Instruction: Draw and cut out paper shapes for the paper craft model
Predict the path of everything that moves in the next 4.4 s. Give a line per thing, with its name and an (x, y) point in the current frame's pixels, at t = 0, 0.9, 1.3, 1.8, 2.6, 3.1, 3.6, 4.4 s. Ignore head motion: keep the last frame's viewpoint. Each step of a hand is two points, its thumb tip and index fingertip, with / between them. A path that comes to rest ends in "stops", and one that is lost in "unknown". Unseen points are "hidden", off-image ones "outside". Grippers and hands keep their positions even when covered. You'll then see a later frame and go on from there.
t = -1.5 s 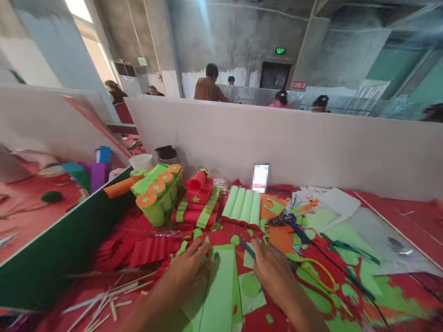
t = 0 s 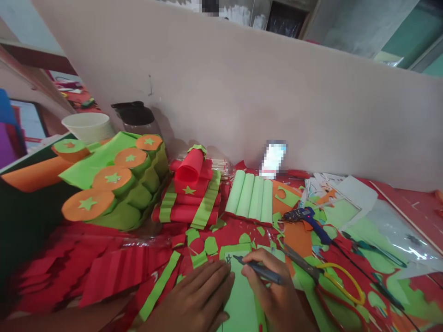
dark blue-grey pen: (262, 271) (260, 264) (260, 267) (262, 265) (258, 265) (261, 267) (261, 266) (282, 266)
right hand: (247, 267)/(245, 268) (246, 264)/(248, 264) (245, 270)/(247, 272) (248, 265)/(252, 269) (242, 267)/(246, 267) (247, 268)/(252, 272) (246, 267)/(250, 268) (270, 272)/(261, 261)

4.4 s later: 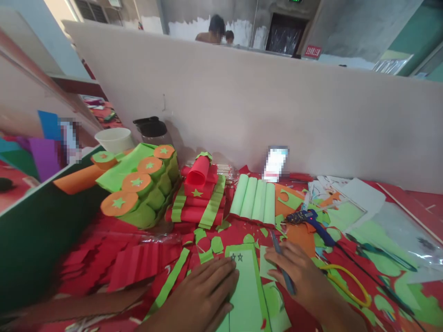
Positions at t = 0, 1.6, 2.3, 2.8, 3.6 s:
dark blue-grey pen: (282, 263) (338, 269) (303, 268) (278, 265) (269, 262)
light green paper sheet with drawn stars: (244, 290) (244, 290) (244, 290) (250, 289) (260, 286)
scissors with red and yellow handles: (330, 275) (330, 275) (330, 275) (330, 275) (316, 274)
left hand: (229, 304)/(243, 276) (275, 255)/(272, 252) (269, 263)/(270, 262) unknown
right hand: (272, 270)/(263, 260) (322, 251)/(296, 246) (292, 260)/(284, 263) (287, 277)/(265, 268) (344, 298)/(315, 268)

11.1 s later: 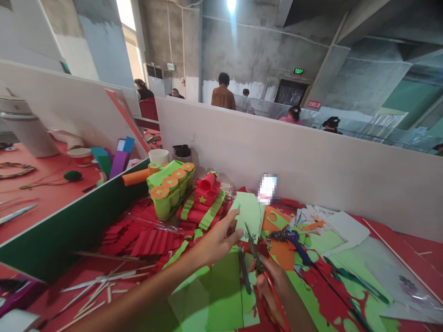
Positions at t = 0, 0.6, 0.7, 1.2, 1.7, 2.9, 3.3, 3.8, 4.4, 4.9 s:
light green paper sheet with drawn stars: hidden (247, 215) (247, 215) (247, 214) (247, 215) (238, 215) stops
right hand: (258, 275)/(251, 274) (258, 276)/(252, 276) (259, 276)/(252, 276) (255, 273)/(251, 276) (255, 274)/(251, 275) (259, 268)/(249, 272) (259, 270)/(246, 271) (256, 269)/(244, 268) (259, 270)/(249, 270) (260, 272)/(251, 271)

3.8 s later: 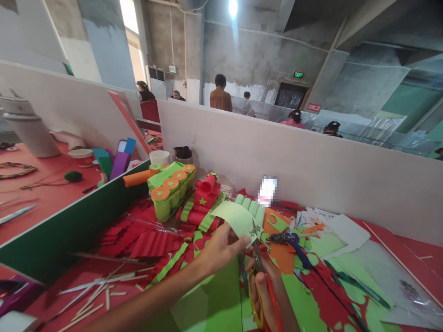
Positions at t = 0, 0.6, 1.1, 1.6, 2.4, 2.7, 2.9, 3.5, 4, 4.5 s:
light green paper sheet with drawn stars: (237, 219) (237, 219) (239, 221) (239, 221) (249, 228) (250, 227) (253, 227) (250, 226) (253, 229) (255, 230)
left hand: (254, 240)/(251, 234) (251, 237)/(249, 236) (249, 238)/(249, 238) (249, 237)/(247, 232) (243, 230)/(245, 217) (244, 229)/(242, 214) (244, 228)/(245, 221) (245, 231)/(246, 218) (244, 229)/(246, 217) (244, 231)/(247, 221)
right hand: (256, 272)/(244, 271) (259, 273)/(249, 273) (260, 275)/(251, 274) (257, 276)/(253, 276) (255, 273)/(252, 279) (253, 275)/(253, 280) (253, 275)/(252, 279) (253, 273)/(251, 277) stops

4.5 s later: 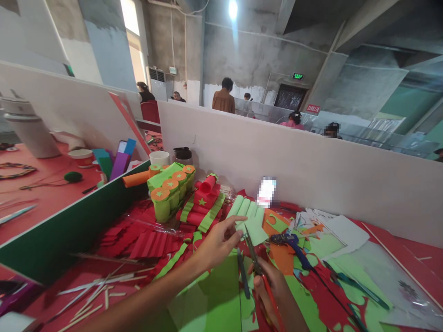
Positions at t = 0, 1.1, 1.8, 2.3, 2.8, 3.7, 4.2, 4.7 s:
light green paper sheet with drawn stars: (255, 231) (254, 229) (254, 231) (261, 237) (260, 239) (260, 239) (259, 239) (249, 228)

